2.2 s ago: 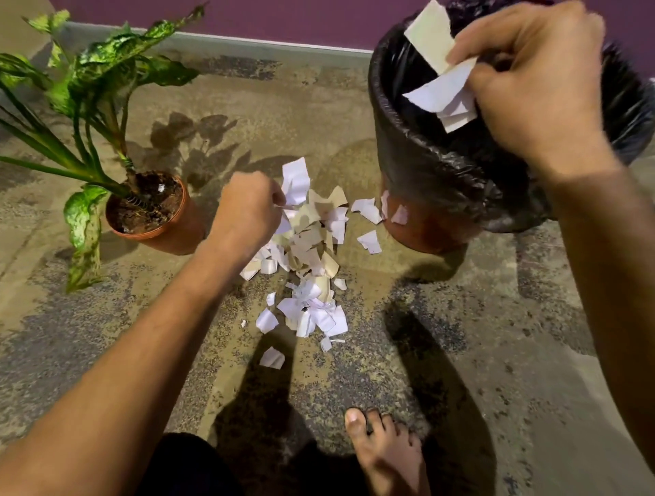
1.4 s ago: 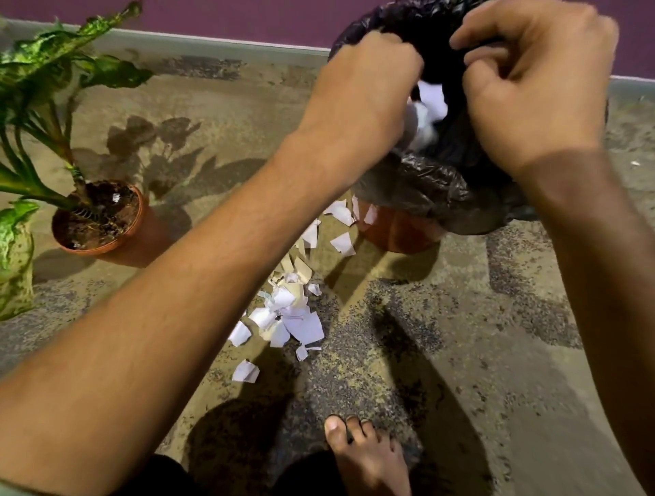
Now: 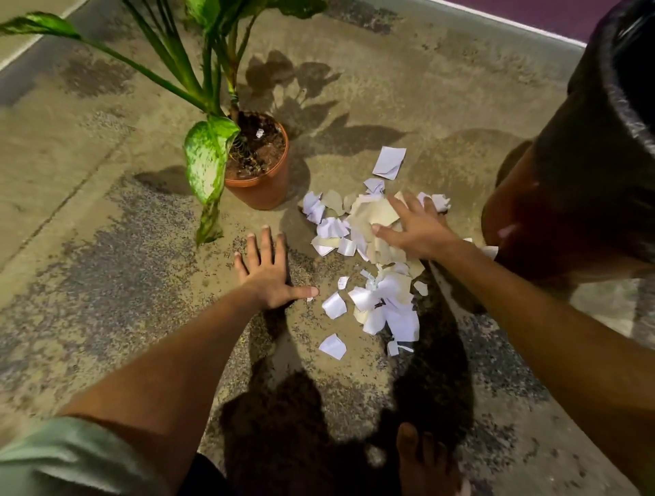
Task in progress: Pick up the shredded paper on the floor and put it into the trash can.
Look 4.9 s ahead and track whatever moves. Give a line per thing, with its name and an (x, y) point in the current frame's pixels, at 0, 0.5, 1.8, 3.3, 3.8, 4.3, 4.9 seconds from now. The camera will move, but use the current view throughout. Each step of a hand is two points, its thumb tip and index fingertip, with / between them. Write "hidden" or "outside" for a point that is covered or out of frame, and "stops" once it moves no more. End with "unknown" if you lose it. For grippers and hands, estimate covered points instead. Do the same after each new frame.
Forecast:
bunch of paper scraps: (368, 220) (342, 246) (344, 243) outside hidden hidden hidden
bunch of paper scraps: hidden hidden hidden hidden (395, 287) (387, 290) (375, 303)
left hand: (322, 292)/(278, 232) (321, 293)/(278, 232) (334, 280)/(289, 208) outside (508, 183)/(510, 127) (345, 302)/(344, 230) (351, 319)/(362, 300)
right hand: (372, 226)/(386, 193) (360, 156)/(385, 150) (358, 207)/(365, 182) (450, 409)/(427, 412) (454, 339)/(452, 319) (443, 342)/(460, 263) (412, 314)/(392, 289)

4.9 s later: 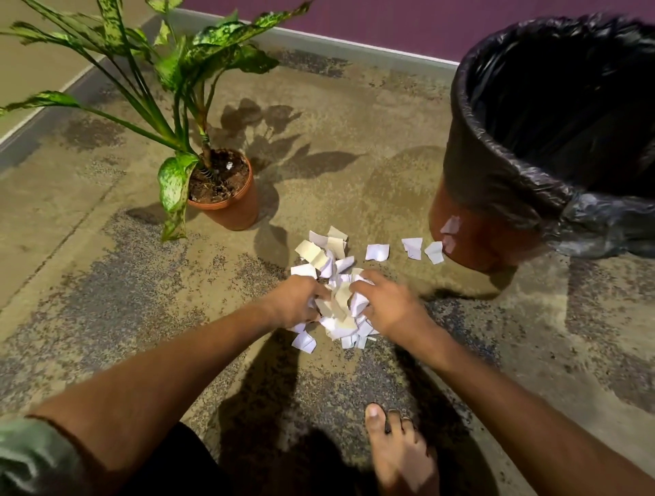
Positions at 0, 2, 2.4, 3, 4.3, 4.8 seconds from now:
bunch of paper scraps: hidden (382, 249) (372, 252) (341, 269) hidden hidden
bunch of paper scraps: hidden hidden (325, 253) (325, 266) (358, 164) hidden
left hand: (316, 314)/(327, 298) (372, 162)/(380, 141) (328, 264)/(322, 217) (322, 271)/(330, 254) (350, 171)/(352, 163) unknown
right hand: (370, 306)/(351, 286) (391, 244)/(398, 229) (381, 266)/(403, 231) (348, 272)/(338, 256) unknown

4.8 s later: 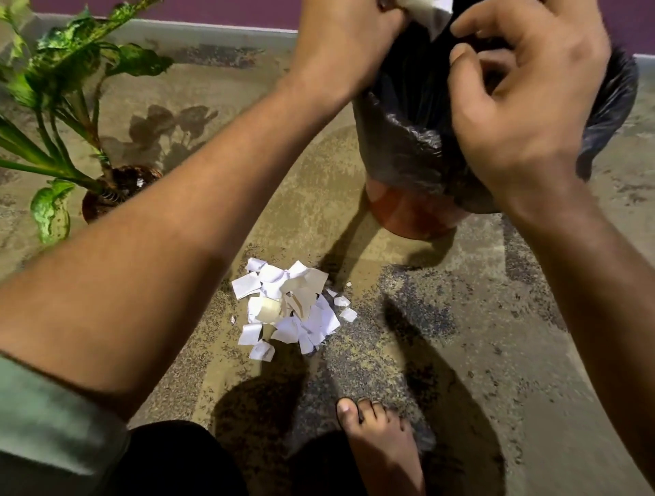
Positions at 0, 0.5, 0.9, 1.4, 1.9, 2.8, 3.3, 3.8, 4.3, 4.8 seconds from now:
bunch of paper scraps: hidden hidden (306, 293) (303, 292) (315, 242) hidden hidden hidden hidden hidden
bunch of paper scraps: hidden hidden (271, 293) (261, 290) (284, 285) (416, 50) hidden hidden hidden hidden
bunch of paper scraps: hidden hidden hidden hidden hidden (316, 328) (316, 328) (311, 328) (296, 301) (348, 117)
bunch of paper scraps: hidden hidden hidden hidden hidden (261, 305) (261, 305) (253, 307) (274, 295) (282, 194)

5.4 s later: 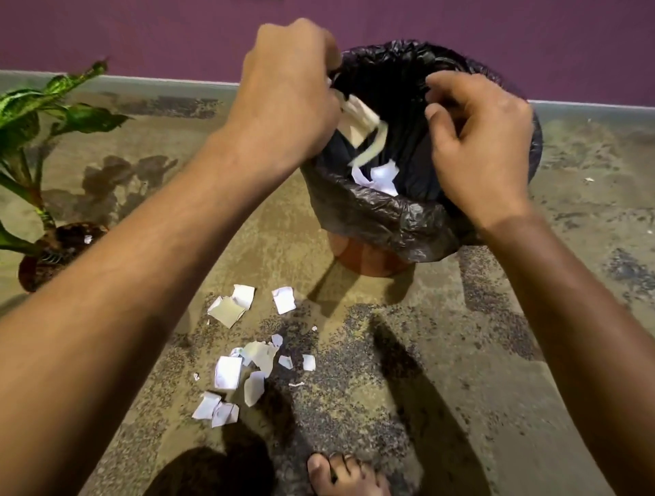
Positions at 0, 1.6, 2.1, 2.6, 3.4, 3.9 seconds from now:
bunch of paper scraps: (260, 363) (249, 336) hidden hidden hidden hidden
bunch of paper scraps: hidden (225, 363) (228, 328) (307, 171) hidden hidden
bunch of paper scraps: (283, 300) (283, 300) (283, 300) (283, 300) (283, 300) (267, 310)
bunch of paper scraps: (233, 305) (233, 305) (233, 305) (234, 303) (234, 300) (236, 340)
left hand: (337, 86)/(334, 54) (221, 371)/(224, 352) (224, 343)/(230, 326) (311, 182)/(313, 162) (232, 320)/(228, 282) (238, 352)/(241, 316)
right hand: (442, 98)/(431, 71) (254, 324)/(244, 324) unknown

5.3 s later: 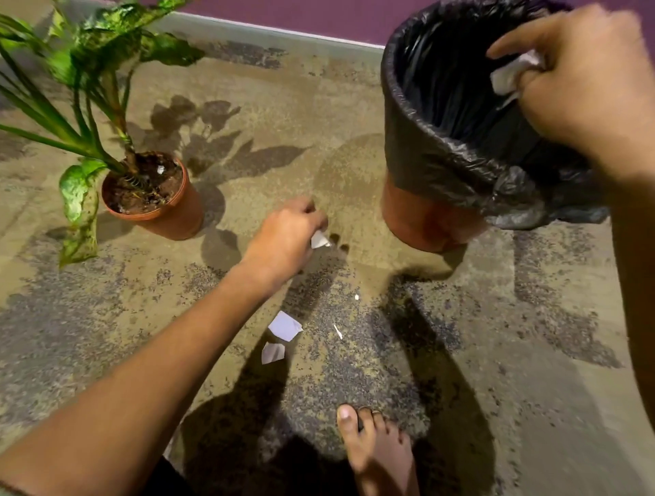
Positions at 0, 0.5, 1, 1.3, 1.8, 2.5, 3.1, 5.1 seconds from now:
bunch of paper scraps: (319, 240) (487, 68) hidden hidden hidden hidden hidden hidden
white paper scrap: (285, 326) (285, 326) (285, 326) (286, 328) (289, 343) (238, 287) (216, 311) (486, 72)
white paper scrap: (272, 353) (272, 353) (272, 353) (272, 353) (272, 353) (272, 353) (272, 353) (541, 49)
left hand: (308, 233)/(318, 225) (468, 84)/(506, 18) (299, 235)/(310, 199) (274, 357)/(296, 297) (284, 345)/(292, 325) (234, 296)/(235, 299) (213, 322)/(217, 321) (437, 54)/(488, 39)
right hand: (335, 402)/(345, 387) (353, 401)/(359, 428) (356, 297)/(348, 272) (333, 333)/(345, 286) (340, 327)/(325, 322) (286, 279)/(259, 264) (269, 319)/(250, 313) (381, 371)/(382, 383)

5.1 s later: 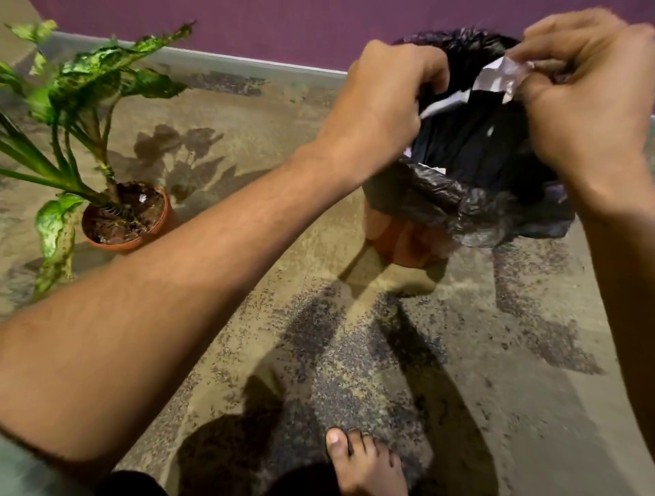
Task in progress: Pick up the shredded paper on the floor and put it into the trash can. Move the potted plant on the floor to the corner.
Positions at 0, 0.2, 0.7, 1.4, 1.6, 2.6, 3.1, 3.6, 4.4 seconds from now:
potted plant: (120, 205) (120, 205) (120, 205) (120, 205) (120, 205) (106, 197) (108, 211) stops
white paper scrap: (498, 78) (496, 101) hidden hidden hidden hidden hidden hidden hidden
left hand: (397, 89)/(442, 75) (376, 110)/(420, 91) (262, 190)/(286, 177) (145, 298)/(141, 289) (125, 290)/(107, 284) (152, 272)/(116, 246) (142, 263)/(100, 241) (142, 274)/(103, 237) (134, 263)/(91, 227)
right hand: (369, 391)/(371, 403) (373, 383)/(378, 391) (344, 257)/(340, 258) (213, 262)/(212, 251) (201, 260)/(205, 243) (148, 181)/(156, 200) (156, 211)/(155, 230) (122, 232)/(154, 206) (124, 272)/(143, 206)

